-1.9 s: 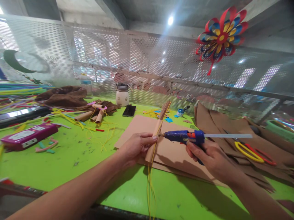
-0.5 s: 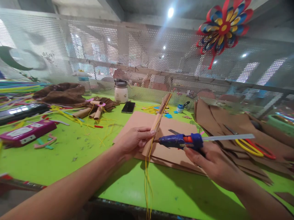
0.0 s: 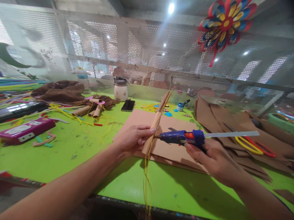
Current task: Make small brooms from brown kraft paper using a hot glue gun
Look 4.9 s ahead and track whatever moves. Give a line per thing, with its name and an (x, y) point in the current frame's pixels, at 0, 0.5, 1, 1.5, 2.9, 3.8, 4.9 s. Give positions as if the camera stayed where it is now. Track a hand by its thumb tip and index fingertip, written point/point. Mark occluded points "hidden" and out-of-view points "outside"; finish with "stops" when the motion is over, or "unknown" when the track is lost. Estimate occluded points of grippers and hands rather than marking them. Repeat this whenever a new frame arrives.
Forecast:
blue hot glue gun: (183, 137) (181, 145) (182, 145) (181, 147) (180, 146) (180, 145) (182, 143)
right hand: (186, 147)/(192, 160) (185, 153)/(183, 158) (185, 155)/(182, 157) (184, 157)/(183, 162) (183, 155)/(184, 162) (183, 154)/(181, 156) (184, 152)/(187, 159)

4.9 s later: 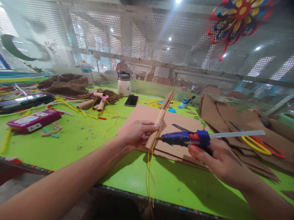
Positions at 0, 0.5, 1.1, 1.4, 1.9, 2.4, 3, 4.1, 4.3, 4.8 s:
small kraft paper broom with yellow string: (159, 120) (159, 120) (160, 121) (160, 122) (161, 122) (161, 122) (161, 123) (163, 122) (166, 124) (181, 189)
blue hot glue gun: (186, 139) (187, 136) (187, 137) (191, 130) (191, 130) (192, 128) (193, 127) (184, 129) (187, 132) (197, 139)
left hand: (163, 128)/(162, 128) (164, 128)/(163, 128) (164, 128)/(162, 130) (164, 129)/(163, 129) (163, 130)/(162, 130) (164, 130)/(163, 130) (164, 130)/(163, 130) (163, 132)/(161, 133) (164, 138)/(163, 137) (181, 213)/(182, 204)
right hand: (189, 148)/(191, 155) (190, 146)/(197, 157) (191, 145)/(192, 152) (194, 138)/(202, 151) (194, 139)/(198, 149) (195, 137)/(199, 147) (195, 136)/(204, 148) (188, 135)/(186, 131) (196, 134)/(194, 130) (199, 195)/(193, 196)

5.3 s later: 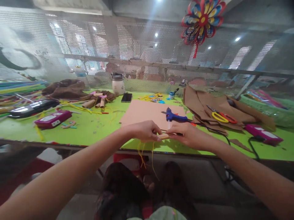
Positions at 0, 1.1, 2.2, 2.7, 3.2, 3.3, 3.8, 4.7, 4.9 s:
small kraft paper broom with yellow string: (164, 136) (163, 140) (164, 141) (164, 141) (163, 141) (163, 141) (163, 142) (164, 140) (165, 140)
left hand: (160, 141)/(162, 140) (147, 136)/(149, 139) (145, 141)/(148, 143) (144, 142)/(148, 145) (145, 141)/(147, 146) (145, 141)/(147, 146) (144, 139)/(145, 143) (164, 139)/(155, 140) (165, 139)/(156, 141)
right hand: (169, 136)/(167, 138) (169, 140)/(168, 142) (171, 142)/(167, 143) (170, 142)/(168, 145) (170, 142)/(169, 147) (170, 142)/(169, 147) (170, 143)/(169, 147) (169, 142)/(170, 145) (168, 141)/(170, 144)

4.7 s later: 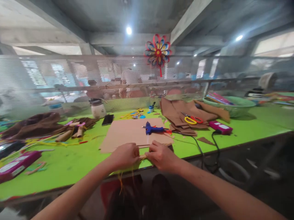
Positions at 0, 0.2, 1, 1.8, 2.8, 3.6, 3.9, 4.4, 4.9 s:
small kraft paper broom with yellow string: (145, 156) (146, 156) (146, 155) (145, 154) (146, 156) (146, 153) (145, 148) (137, 141) (126, 128)
left hand: (144, 156)/(138, 158) (145, 156)/(138, 159) (141, 155)/(137, 162) (138, 155)/(136, 162) (137, 159)/(138, 163) (141, 154)/(139, 159) (139, 151)/(139, 153) (132, 146)/(131, 153) (128, 138)/(129, 138)
right hand: (150, 157)/(152, 160) (149, 157)/(152, 159) (150, 157)/(151, 159) (150, 156)/(150, 158) (148, 157)/(149, 157) (149, 152)/(149, 153) (148, 147)/(147, 149) (143, 129)/(141, 130) (121, 135)/(124, 140)

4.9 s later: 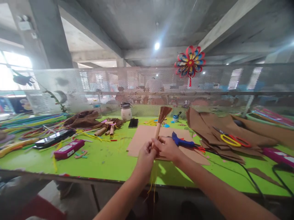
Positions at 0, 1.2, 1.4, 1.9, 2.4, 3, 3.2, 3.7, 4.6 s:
small kraft paper broom with yellow string: (157, 133) (153, 135) (154, 136) (157, 138) (158, 140) (159, 141) (161, 134) (163, 130) (164, 135)
left hand: (160, 145)/(159, 144) (157, 151)/(160, 146) (156, 152)/(159, 148) (157, 156)/(159, 148) (161, 157)/(161, 151) (158, 150)/(166, 152) (160, 145)/(168, 148) (165, 141)/(165, 148) (167, 143)/(168, 146)
right hand: (152, 139)/(153, 145) (157, 138)/(151, 140) (161, 135)/(154, 140) (160, 139)/(153, 141) (159, 139)/(155, 145) (159, 138)/(158, 144) (161, 136)/(159, 141) (162, 134)/(160, 139) (164, 132)/(163, 136)

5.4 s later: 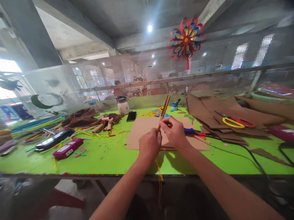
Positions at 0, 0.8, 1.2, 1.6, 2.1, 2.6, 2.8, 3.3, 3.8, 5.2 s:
small kraft paper broom with yellow string: (160, 123) (154, 123) (147, 122) (143, 121) (144, 125) (143, 125) (138, 126) (132, 125) (130, 125) (142, 121)
left hand: (159, 133)/(157, 135) (154, 134)/(155, 136) (152, 126)/(154, 129) (149, 126)/(151, 126) (148, 127)/(151, 127) (148, 127)/(150, 128) (143, 125)/(144, 126) (137, 126)/(139, 126) (135, 126)/(137, 126) (149, 125)/(150, 127)
right hand: (160, 122)/(162, 125) (152, 130)/(153, 134) (148, 122)/(146, 125) (147, 133)/(150, 137) (147, 135)/(148, 141) (145, 136)/(147, 143) (145, 141)/(146, 147) (146, 147)/(150, 152) (145, 153)/(151, 157) (144, 139)/(151, 145)

